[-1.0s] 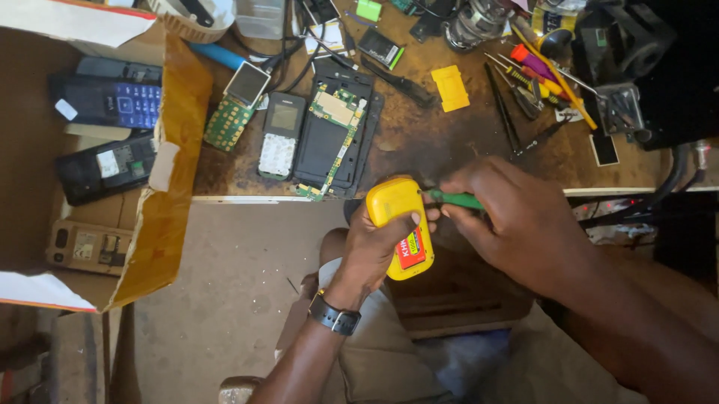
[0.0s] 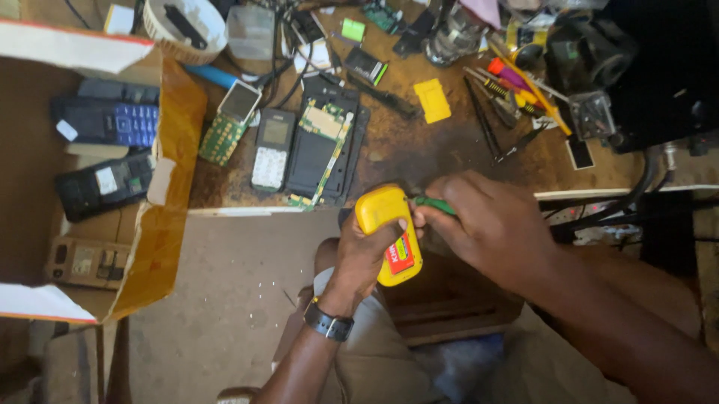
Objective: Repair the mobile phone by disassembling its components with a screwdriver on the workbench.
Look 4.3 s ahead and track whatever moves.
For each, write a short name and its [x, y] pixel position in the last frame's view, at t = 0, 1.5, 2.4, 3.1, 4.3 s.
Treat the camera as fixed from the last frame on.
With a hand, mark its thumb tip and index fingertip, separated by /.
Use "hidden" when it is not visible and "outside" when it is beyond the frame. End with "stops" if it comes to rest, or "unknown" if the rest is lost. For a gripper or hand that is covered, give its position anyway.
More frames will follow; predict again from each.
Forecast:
green-handled screwdriver: [434, 204] [439, 200] [442, 202] [439, 203] [454, 201]
left hand: [410, 219]/[411, 204] [403, 216]/[409, 197] [402, 217]/[410, 200] [403, 216]/[406, 195] [386, 242]/[404, 192]
right hand: [424, 212]/[435, 197] [436, 213]/[440, 185] [431, 208]/[445, 196] [434, 217]/[445, 198] [467, 149]/[457, 142]

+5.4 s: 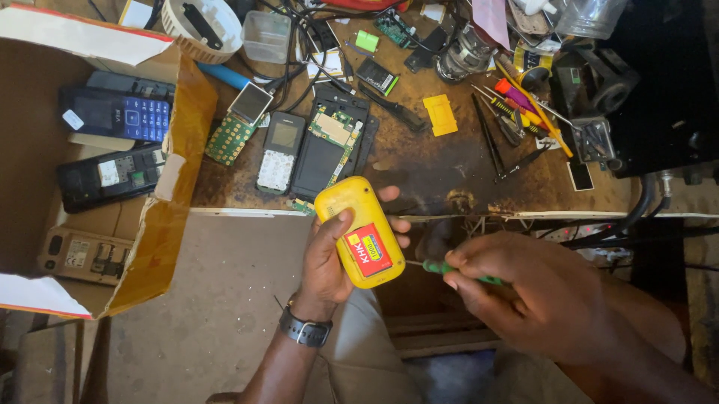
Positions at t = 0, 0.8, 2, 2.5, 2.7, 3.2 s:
yellow mobile phone with red battery: [361, 231] [359, 231] [353, 225] [340, 227] [338, 223] [344, 220]
green-handled screwdriver: [447, 268] [428, 272] [432, 264] [437, 241] [428, 236] [442, 217]
left hand: [349, 214]/[369, 187] [348, 214]/[367, 186] [336, 218]/[357, 176] [359, 232]/[364, 188] [356, 230]/[363, 185] [360, 229]/[369, 185]
right hand: [452, 287]/[458, 271] [441, 295]/[443, 283] [432, 285]/[453, 288] [443, 259]/[437, 213] [441, 255]/[436, 235] [457, 235]/[447, 198]

